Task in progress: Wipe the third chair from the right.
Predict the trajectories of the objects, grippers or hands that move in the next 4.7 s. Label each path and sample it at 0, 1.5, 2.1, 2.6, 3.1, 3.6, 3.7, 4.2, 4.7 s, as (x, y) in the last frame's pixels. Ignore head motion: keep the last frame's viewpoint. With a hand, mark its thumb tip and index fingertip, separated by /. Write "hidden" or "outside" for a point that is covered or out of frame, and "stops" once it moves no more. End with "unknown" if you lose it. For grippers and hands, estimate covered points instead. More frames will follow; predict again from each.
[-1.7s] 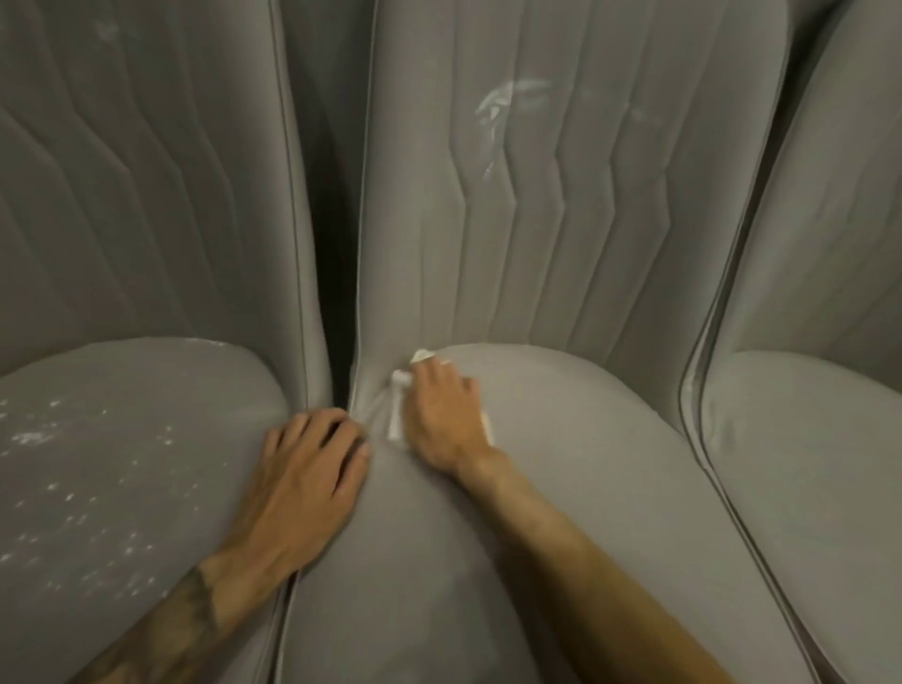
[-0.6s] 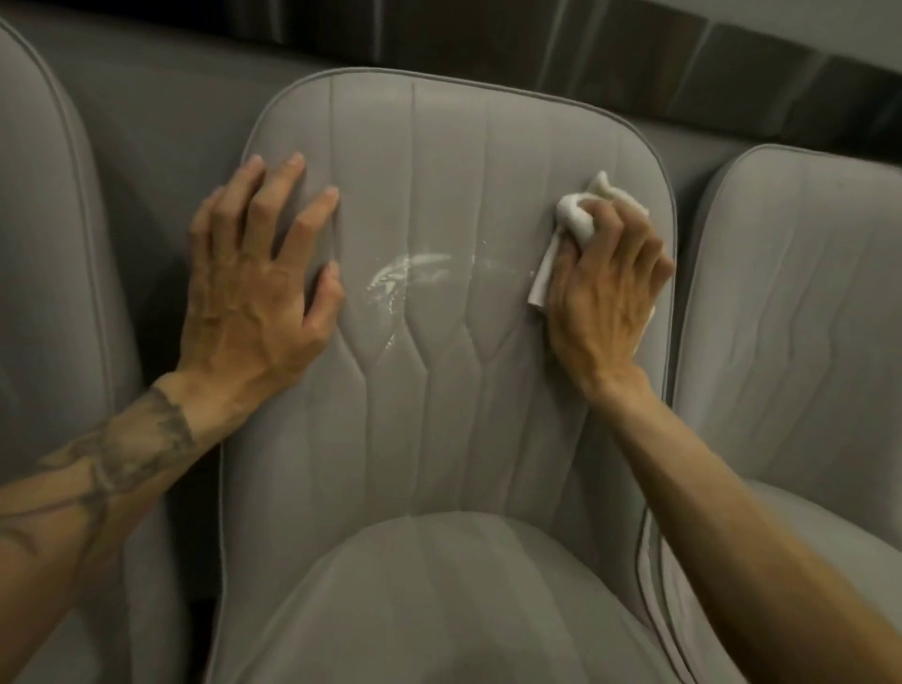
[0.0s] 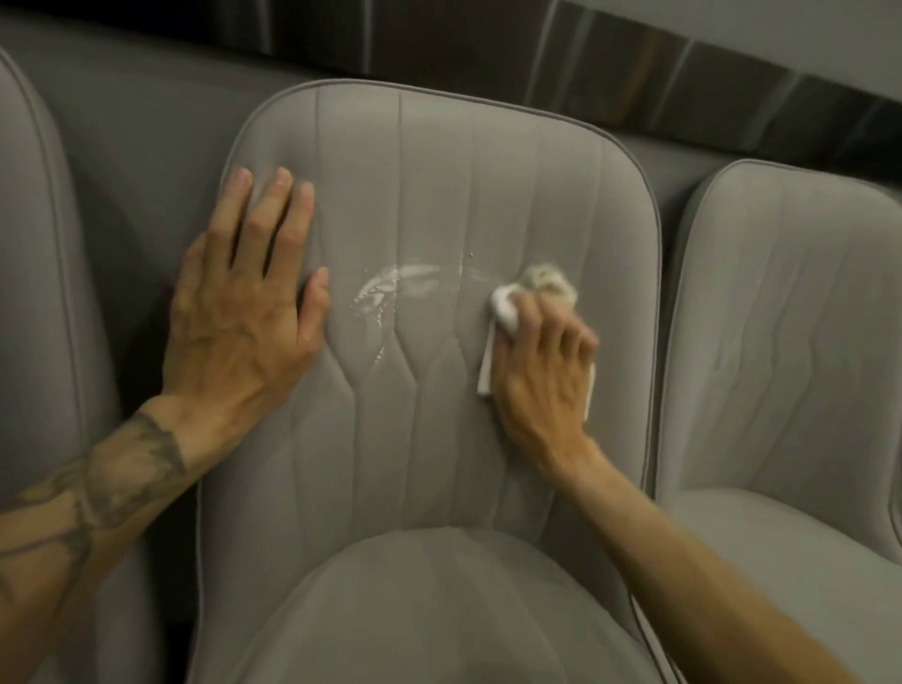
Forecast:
white cleaning cloth: (530, 324) (522, 388) (516, 420) (492, 225) (465, 260) (419, 315) (440, 231) (444, 186) (401, 235)
left hand: (310, 268)/(287, 184) (298, 268)/(285, 188) (300, 269)/(286, 188) (296, 267)/(289, 186) (298, 270)/(292, 188) (294, 267)/(290, 187) (294, 267)/(290, 187) (289, 269)/(287, 186) (286, 307)/(283, 225)
right hand: (507, 332)/(520, 295) (512, 401)/(506, 362) (494, 429)/(503, 395) (468, 232)/(489, 197) (437, 269)/(449, 238) (397, 326)/(397, 292) (418, 238)/(424, 207) (417, 182)/(428, 151) (372, 244)/(381, 205)

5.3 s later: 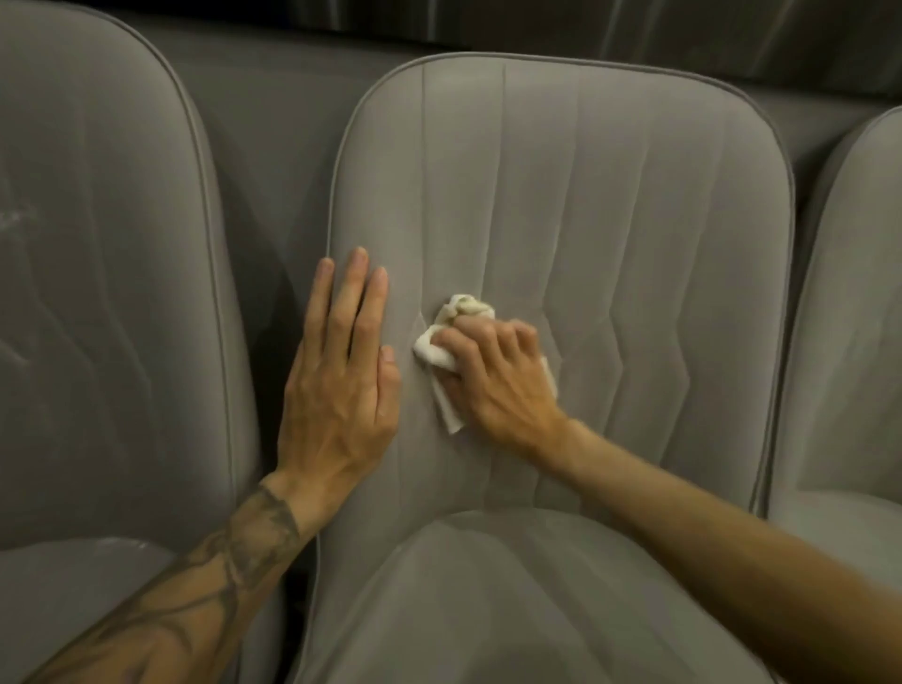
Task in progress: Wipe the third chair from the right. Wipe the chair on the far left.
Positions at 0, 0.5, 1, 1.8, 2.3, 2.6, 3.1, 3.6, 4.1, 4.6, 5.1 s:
white cleaning cloth: (462, 350) (525, 261) (462, 239) (456, 436) (468, 389) (430, 217) (365, 315) outside outside outside outside
left hand: (375, 343)/(367, 266) (376, 344)/(370, 267) (371, 344)/(368, 267) (349, 342)/(330, 271) (349, 342)/(328, 270) (349, 341)/(334, 269) (297, 554)/(315, 475) outside outside outside outside
right hand: (444, 357)/(443, 323) (497, 269)/(497, 235) (432, 242)/(436, 211) (437, 445)/(420, 417) (446, 394)/(442, 364) (407, 222)/(418, 190) (342, 317)/(346, 287) outside/(189, 675) outside/(65, 674) outside outside

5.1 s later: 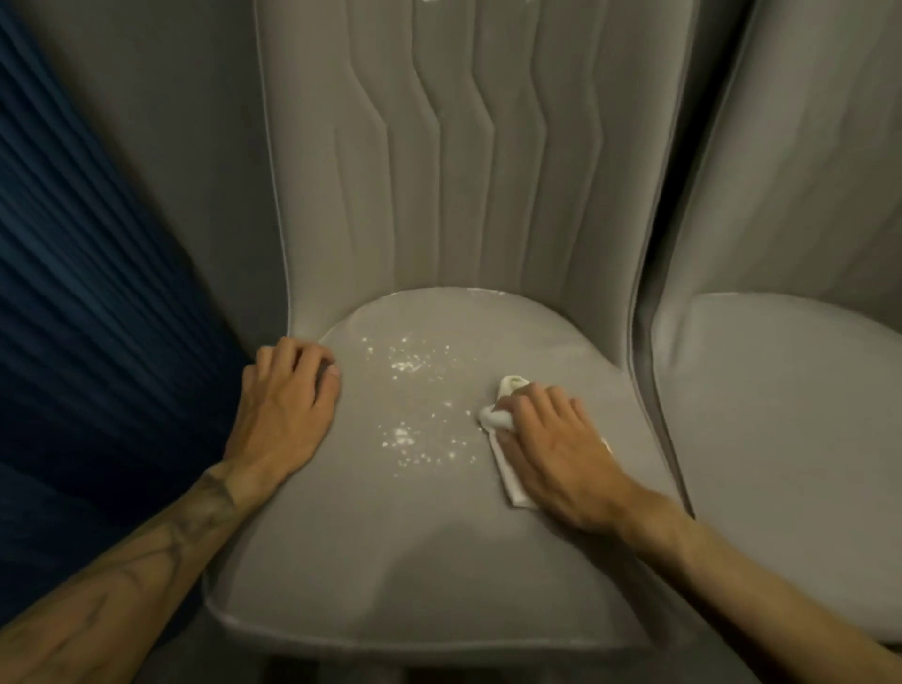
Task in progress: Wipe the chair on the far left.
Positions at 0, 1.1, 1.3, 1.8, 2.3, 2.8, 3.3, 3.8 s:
white cleaning cloth: (526, 434) (570, 464) (533, 425) (534, 335) (498, 320) (412, 348) (416, 400) (374, 452)
left hand: (330, 368)/(328, 372) (331, 379)/(320, 374) (330, 378)/(323, 376) (328, 376)/(324, 376) (328, 374)/(324, 375) (321, 371)/(323, 373) (318, 375)/(323, 373) (312, 376)/(320, 373)
right hand: (504, 430)/(505, 418) (546, 449)/(561, 442) (507, 411)/(519, 402) (515, 324)/(532, 316) (484, 302)/(503, 296) (391, 342)/(402, 332) (397, 393)/(405, 381) (353, 449)/(359, 429)

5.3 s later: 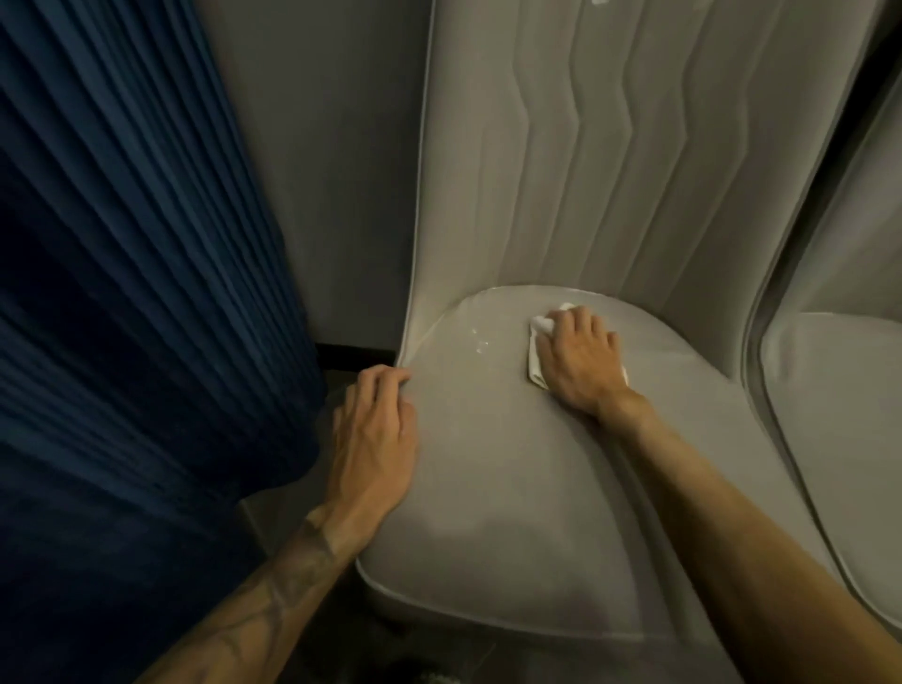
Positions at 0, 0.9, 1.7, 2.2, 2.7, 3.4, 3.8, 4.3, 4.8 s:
white cleaning cloth: (561, 346) (444, 364) (428, 410) (416, 432) (555, 323) (541, 310) (501, 311) (503, 317) (504, 307)
left hand: (399, 401)/(405, 378) (372, 380)/(381, 369) (355, 490)/(364, 463) (358, 484)/(359, 449) (413, 382)/(410, 346) (457, 321)/(454, 309) stops
right hand: (546, 331)/(558, 319) (422, 353)/(431, 339) (407, 406)/(418, 391) (400, 434)/(407, 414) (545, 311)/(557, 297) (528, 301)/(526, 287) (488, 303)/(485, 291) (489, 306)/(487, 290) (498, 287)/(499, 287)

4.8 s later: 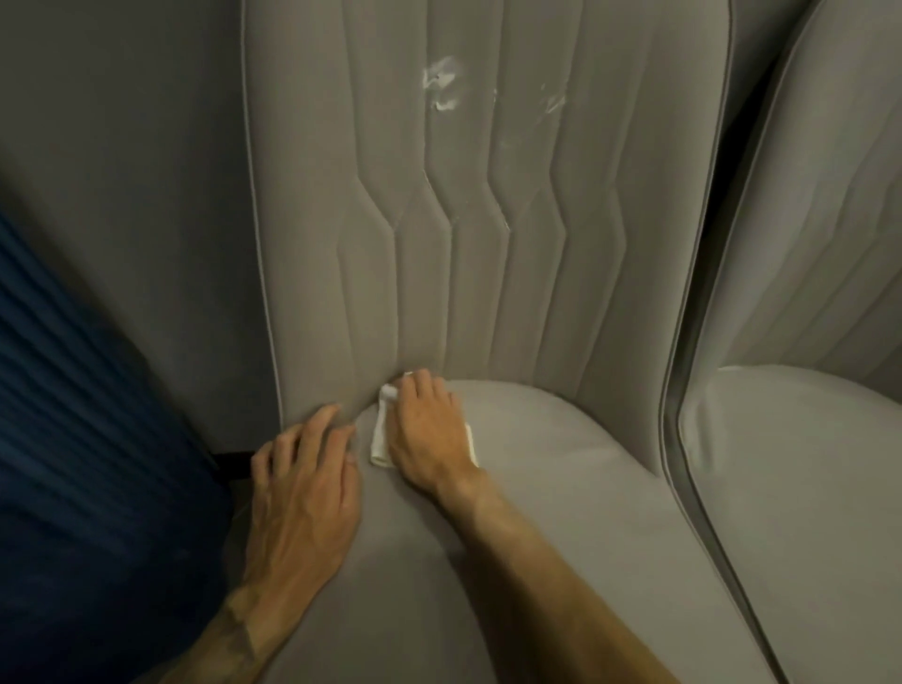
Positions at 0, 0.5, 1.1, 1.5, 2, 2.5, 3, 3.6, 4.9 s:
white cleaning cloth: (409, 420) (528, 206) (552, 158) (582, 66) (571, 58) (535, 138) (541, 115) (571, 46) (543, 215)
left hand: (343, 456)/(343, 435) (355, 280)/(356, 247) (355, 161)/(342, 149) stops
right hand: (399, 399)/(401, 395) (536, 194)/(547, 167) (546, 129)/(569, 110) (571, 33)/(609, 6) (540, 64)/(575, 37) (503, 166)/(523, 127) (509, 136)/(533, 97) (543, 49)/(582, 16) (521, 228)/(542, 196)

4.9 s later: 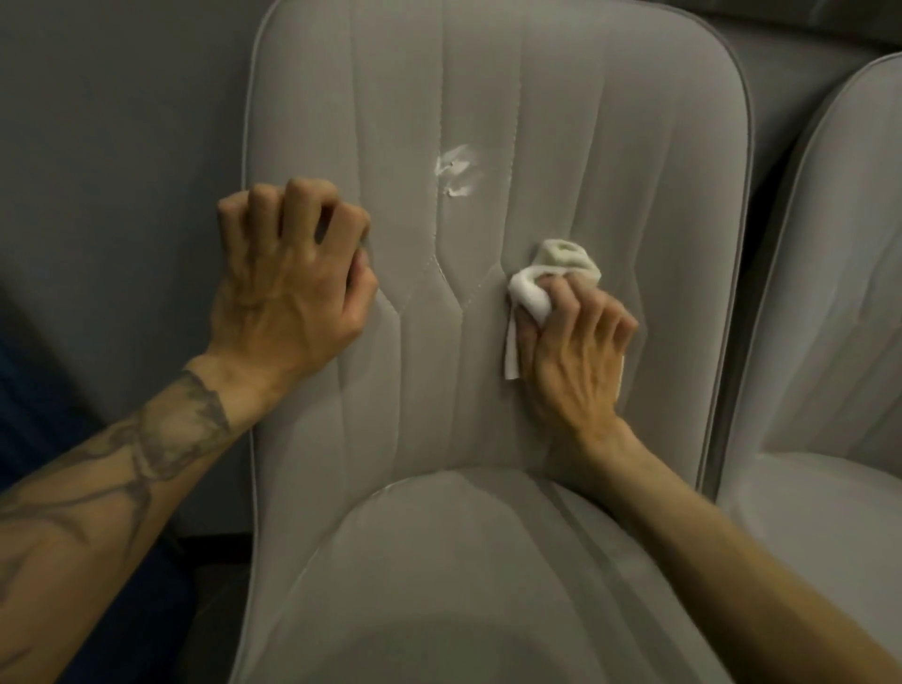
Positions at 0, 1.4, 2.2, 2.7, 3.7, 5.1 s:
white cleaning cloth: (555, 299) (466, 140) (448, 97) (364, 197) (421, 308) (273, 408)
left hand: (350, 246)/(338, 231) (347, 248)/(339, 231) (328, 237)/(308, 181) (296, 215)/(277, 178) (297, 206)/(281, 190) (240, 590)/(247, 529)
right hand: (531, 312)/(553, 280) (440, 156)/(458, 118) (420, 112)/(444, 78) (343, 217)/(359, 183) (404, 321)/(408, 284) (252, 426)/(268, 390)

